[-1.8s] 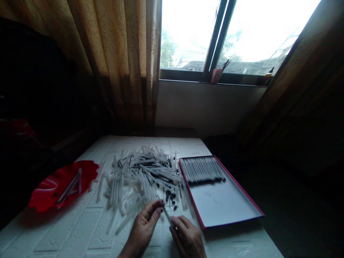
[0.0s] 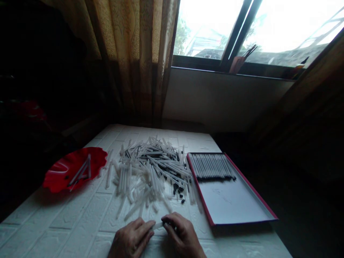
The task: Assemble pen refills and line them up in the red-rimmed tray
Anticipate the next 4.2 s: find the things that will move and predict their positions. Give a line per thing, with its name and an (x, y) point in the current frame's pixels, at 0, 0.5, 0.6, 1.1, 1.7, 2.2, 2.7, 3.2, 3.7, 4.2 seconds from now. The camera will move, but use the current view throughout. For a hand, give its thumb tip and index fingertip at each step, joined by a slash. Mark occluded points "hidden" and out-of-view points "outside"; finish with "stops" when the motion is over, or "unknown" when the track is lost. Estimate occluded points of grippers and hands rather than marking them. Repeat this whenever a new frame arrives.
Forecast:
translucent pen with black ink: (157, 226) (158, 228) (158, 227) (158, 227) (158, 226) (158, 226) (158, 226) (158, 225) (161, 228) (177, 221)
left hand: (151, 234)/(156, 224) (153, 236)/(158, 226) (152, 235)/(157, 226) (152, 235)/(157, 226) (153, 235)/(158, 225) (152, 236)/(156, 226) (152, 236)/(155, 226) (152, 233)/(155, 225) (153, 232)/(157, 230) (149, 210)/(156, 209)
right hand: (166, 225)/(161, 224) (164, 220)/(166, 233) (165, 220)/(165, 232) (165, 220)/(164, 230) (166, 221)/(164, 230) (167, 221)/(165, 227) (168, 224)/(164, 226) (168, 224)/(163, 224) (168, 230)/(164, 220) (185, 225)/(180, 225)

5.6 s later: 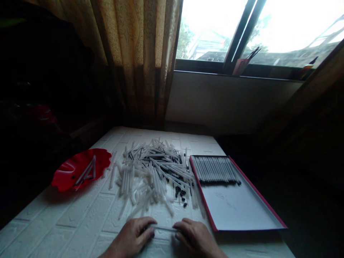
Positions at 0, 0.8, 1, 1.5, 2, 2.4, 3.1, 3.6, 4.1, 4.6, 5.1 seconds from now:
translucent pen with black ink: (164, 228) (159, 227) (159, 226) (213, 168) (199, 166) (197, 167) (197, 169) hidden hidden hidden hidden
left hand: (156, 229)/(158, 229) (152, 230)/(151, 238) (154, 230)/(153, 234) (147, 209)/(150, 208) (146, 210)/(150, 209) (145, 210)/(150, 207) (143, 211)/(148, 208) (157, 219)/(158, 206) (169, 227)/(172, 229) (171, 214)/(178, 213) (176, 195)/(180, 200)
right hand: (177, 234)/(173, 234) (169, 229)/(171, 238) (171, 230)/(169, 235) (211, 172)/(209, 170) (202, 169)/(200, 167) (199, 171)/(197, 168) (176, 206)/(174, 210) (186, 221)/(184, 219) (193, 219)/(187, 214) (200, 213)/(194, 207) (200, 215)/(193, 206)

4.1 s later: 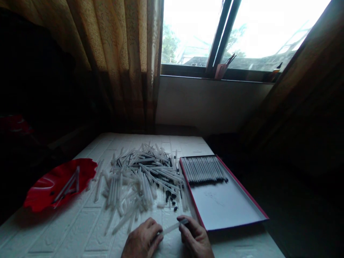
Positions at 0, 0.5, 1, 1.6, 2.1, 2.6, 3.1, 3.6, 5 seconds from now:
translucent pen barrel: (174, 227) (183, 228) (181, 230) (179, 232) (178, 233) (164, 236) (160, 237) (162, 229) (176, 221)
thin black ink refill: hidden hidden hidden (167, 198) (145, 213) (141, 214) (136, 217) (152, 220) hidden
left hand: (159, 236)/(163, 238) (161, 221)/(169, 219) (166, 201)/(170, 205) (162, 207)/(168, 205) (136, 211)/(135, 208) (129, 208)/(127, 206) (126, 210)/(125, 207) (151, 226)/(155, 223) (176, 206)/(178, 207)
right hand: (182, 224)/(177, 219) (189, 217)/(184, 211) (189, 218)/(183, 210) (184, 222)/(178, 213) (180, 228)/(173, 217) (163, 240)/(156, 229) (158, 241)/(152, 229) (160, 237)/(152, 224) (175, 231)/(170, 224)

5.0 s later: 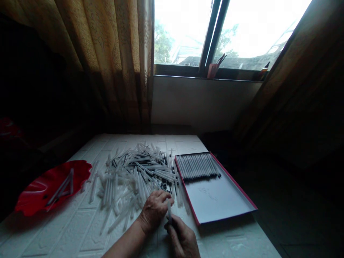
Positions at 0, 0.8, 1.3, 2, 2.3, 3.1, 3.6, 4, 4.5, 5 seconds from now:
translucent pen barrel: (170, 217) (157, 227) (153, 234) (142, 234) stops
small black pen end plug: hidden (142, 222) (139, 229) (127, 234) stops
left hand: (170, 202)/(172, 204) (143, 223)/(145, 217) (137, 230)/(142, 228) (126, 236)/(131, 232) (126, 235)/(131, 232) (125, 234)/(130, 231) (124, 237)/(129, 234) (124, 237)/(130, 234) (124, 239)/(129, 235) (125, 235)/(128, 239)
right hand: (169, 226)/(164, 220) (167, 236)/(158, 224) (162, 237)/(160, 234) (154, 234)/(152, 234) (153, 234)/(151, 227) (154, 234)/(152, 229) (154, 232)/(153, 235) (154, 234)/(154, 233) (154, 232)/(156, 240) (155, 232)/(156, 240)

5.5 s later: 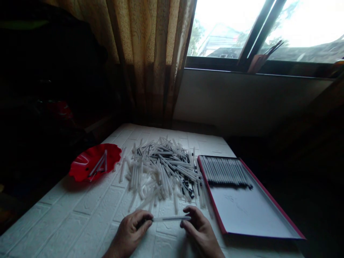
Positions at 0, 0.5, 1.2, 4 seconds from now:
translucent pen barrel: (171, 219) (180, 221) (189, 217) hidden
small black pen end plug: (153, 219) (166, 235) hidden hidden
left hand: (150, 222)/(153, 222) (146, 213)/(150, 210) (135, 192)/(143, 192) unknown
right hand: (181, 221)/(180, 215) (189, 210)/(183, 211) (190, 213)/(181, 209) unknown

